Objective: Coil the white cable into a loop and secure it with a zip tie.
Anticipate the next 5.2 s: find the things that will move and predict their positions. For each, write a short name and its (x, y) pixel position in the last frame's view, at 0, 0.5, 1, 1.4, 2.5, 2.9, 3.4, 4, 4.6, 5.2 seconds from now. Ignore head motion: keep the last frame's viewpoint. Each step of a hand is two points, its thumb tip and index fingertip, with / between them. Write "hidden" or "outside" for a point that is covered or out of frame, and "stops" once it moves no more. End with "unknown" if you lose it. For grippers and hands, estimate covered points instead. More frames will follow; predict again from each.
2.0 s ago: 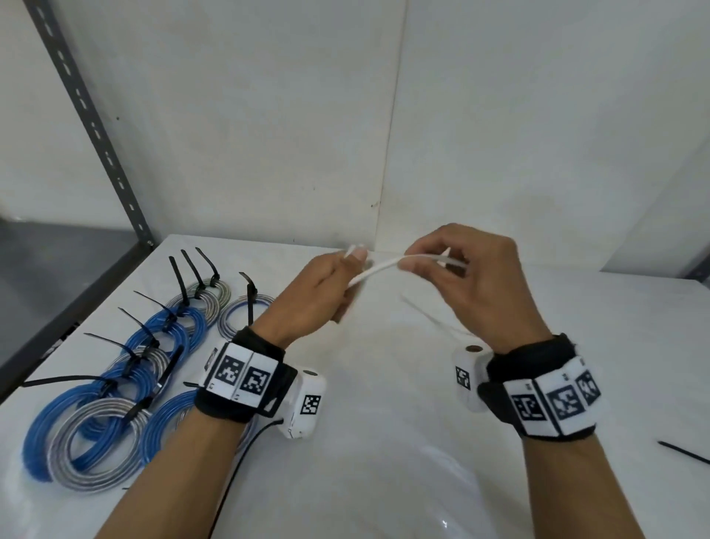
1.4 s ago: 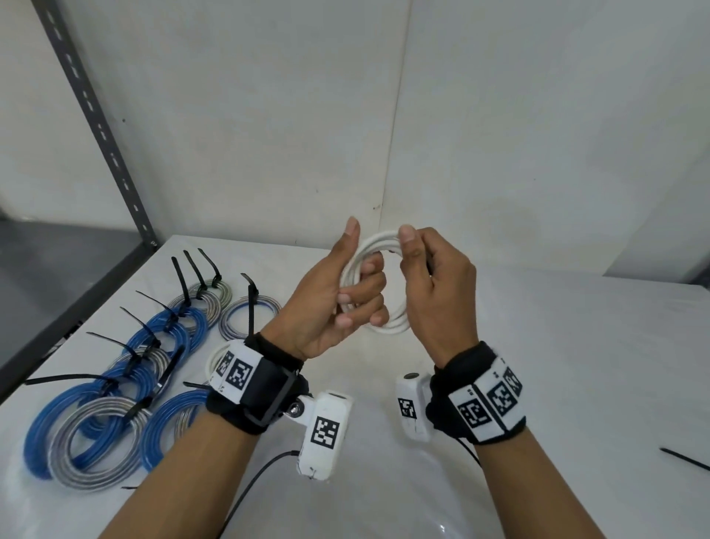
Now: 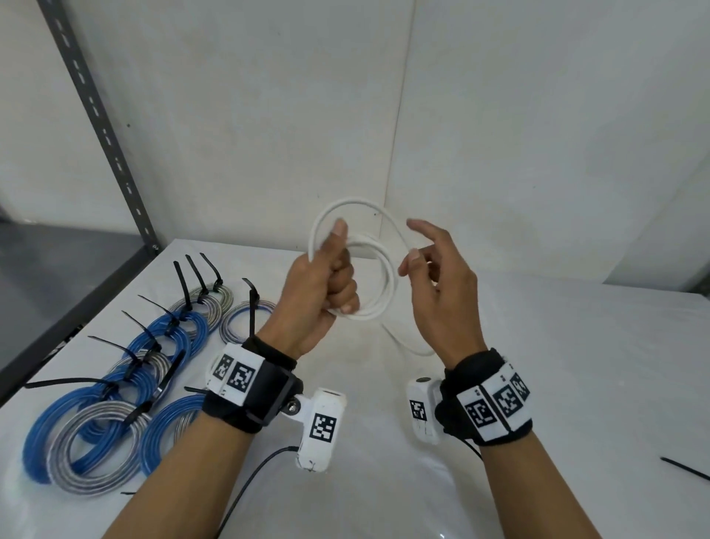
white cable: (357, 264) (345, 267) (307, 242) (315, 245) (365, 295) (363, 293) (328, 253) (327, 252) (352, 249) (371, 305)
left hand: (336, 222)/(330, 269) (303, 223)/(312, 259) (254, 223)/(276, 238) (270, 220)/(292, 234) (355, 243)/(339, 287) (351, 247)/(334, 285) (283, 216)/(298, 253) (277, 219)/(299, 255) (299, 229)/(341, 264) (340, 244)/(365, 285)
right hand: (415, 251)/(406, 237) (420, 251)/(409, 249) (385, 274)/(372, 275) (381, 279)/(376, 274) (451, 244)/(470, 245) (411, 252)/(406, 256) (378, 268)/(377, 251) (363, 271)/(370, 277) (397, 256)/(398, 253) (398, 274)/(397, 270)

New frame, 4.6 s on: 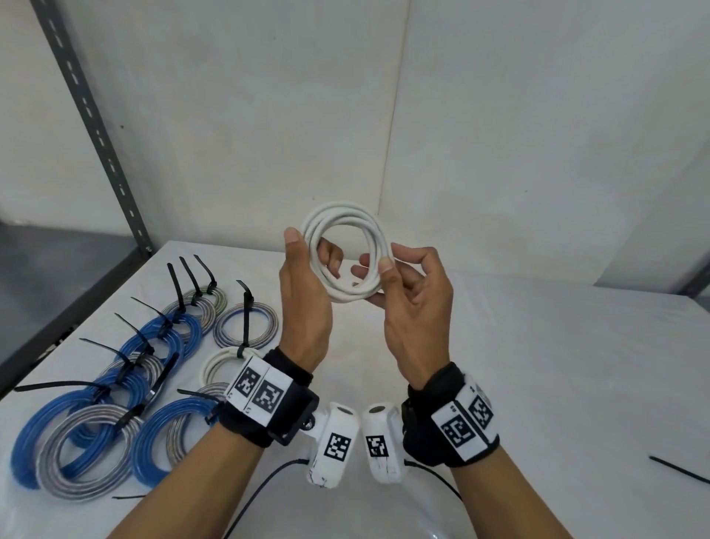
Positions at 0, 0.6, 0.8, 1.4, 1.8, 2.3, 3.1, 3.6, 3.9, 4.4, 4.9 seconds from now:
white cable: (346, 251) (365, 307) (374, 298) (380, 295) (379, 290) (378, 283) (380, 296) (353, 327) (357, 316) (386, 294) (500, 379)
left hand: (294, 232)/(335, 266) (334, 246)/(360, 287) (337, 254)/(361, 279) (336, 303)/(357, 277) (333, 298)/(347, 273) (335, 279)/(339, 265) (365, 290)/(369, 292) (363, 269)/(376, 290) (354, 256)/(346, 279) (367, 247)/(384, 274) (516, 317)/(499, 352)
right hand: (391, 259)/(392, 255) (392, 276)/(391, 272) (403, 270)/(402, 266) (411, 266)/(410, 260) (415, 266)/(414, 258) (417, 261)/(417, 253) (404, 267)/(404, 262) (370, 282)/(370, 282) (378, 270)/(376, 271) (402, 272)/(405, 260) (560, 342)/(549, 335)

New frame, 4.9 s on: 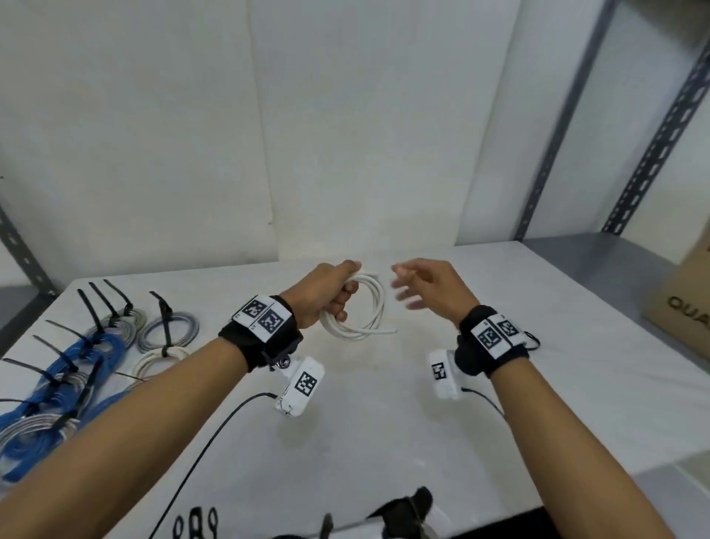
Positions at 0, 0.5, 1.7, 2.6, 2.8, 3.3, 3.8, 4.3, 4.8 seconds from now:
white cable: (355, 306) (357, 308) (257, 274) (269, 296) (268, 294) (260, 291) (265, 293) (262, 297) (262, 287)
black zip tie: (534, 343) (466, 329) (319, 289) (313, 293) (313, 294) (328, 266) (278, 277) (267, 272) (276, 286)
left hand: (359, 263)/(348, 287) (350, 265)/(340, 288) (229, 254)/(229, 279) (255, 263)/(244, 292) (250, 262)/(241, 290) (245, 259)/(241, 285) (247, 261)/(253, 284) (250, 264)/(260, 271) (249, 249)/(269, 257)
right hand: (399, 277)/(394, 275) (470, 322)/(468, 317) (268, 270)/(274, 282) (265, 308)/(283, 294) (268, 305)/(285, 297) (304, 240)/(289, 256) (268, 253)/(262, 251) (262, 255)/(259, 245) (263, 252)/(270, 260)

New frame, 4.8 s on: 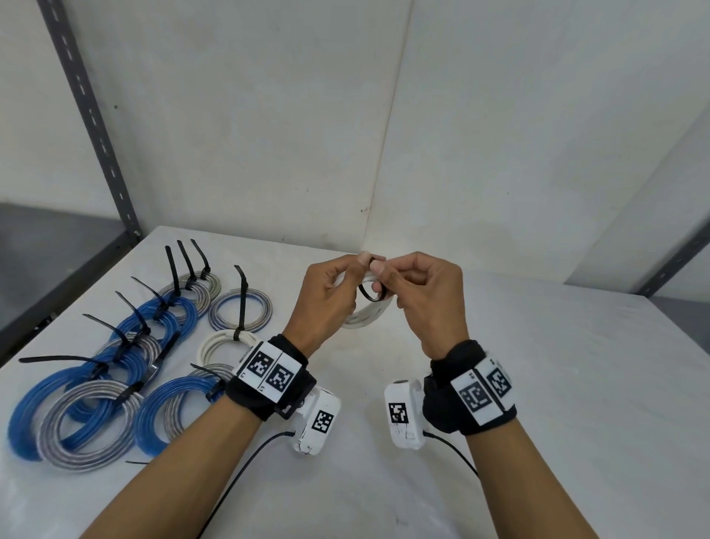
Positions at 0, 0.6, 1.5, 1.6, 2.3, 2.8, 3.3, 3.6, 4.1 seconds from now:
white cable: (366, 300) (364, 303) (362, 301) (366, 302) (378, 317) (385, 340) (377, 346) (383, 339) (364, 348)
black zip tie: (369, 293) (369, 294) (367, 293) (371, 297) (390, 275) (394, 281) (388, 277) (397, 260) (381, 269)
left hand: (362, 251)/(382, 264) (355, 255)/(376, 271) (358, 254)/(377, 277) (365, 257)/(377, 285) (377, 266)/(394, 284) (390, 290)/(396, 311) (383, 293)/(396, 311) (391, 270)/(380, 314) (373, 265)/(367, 296)
right hand: (380, 260)/(383, 270) (379, 268)/(383, 277) (376, 266)/(380, 270) (375, 262)/(384, 261) (403, 245)/(398, 247) (412, 245)/(403, 248) (408, 243)/(397, 246) (416, 222)/(402, 224) (387, 247)/(381, 257)

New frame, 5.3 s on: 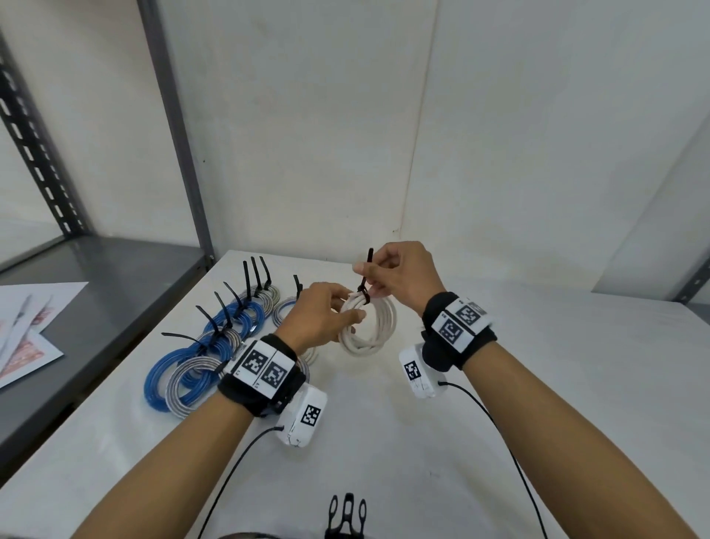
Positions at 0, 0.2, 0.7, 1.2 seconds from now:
white cable: (367, 322) (355, 333) (341, 353) (345, 355)
black zip tie: (366, 277) (351, 285) (347, 317) (345, 333)
left hand: (364, 311)/(356, 304) (348, 315)/(343, 322) (321, 328)/(326, 327) (369, 313)/(360, 312)
right hand: (356, 271)/(373, 271) (365, 319)/(370, 318) (357, 350)/(371, 345) (382, 334)/(395, 341)

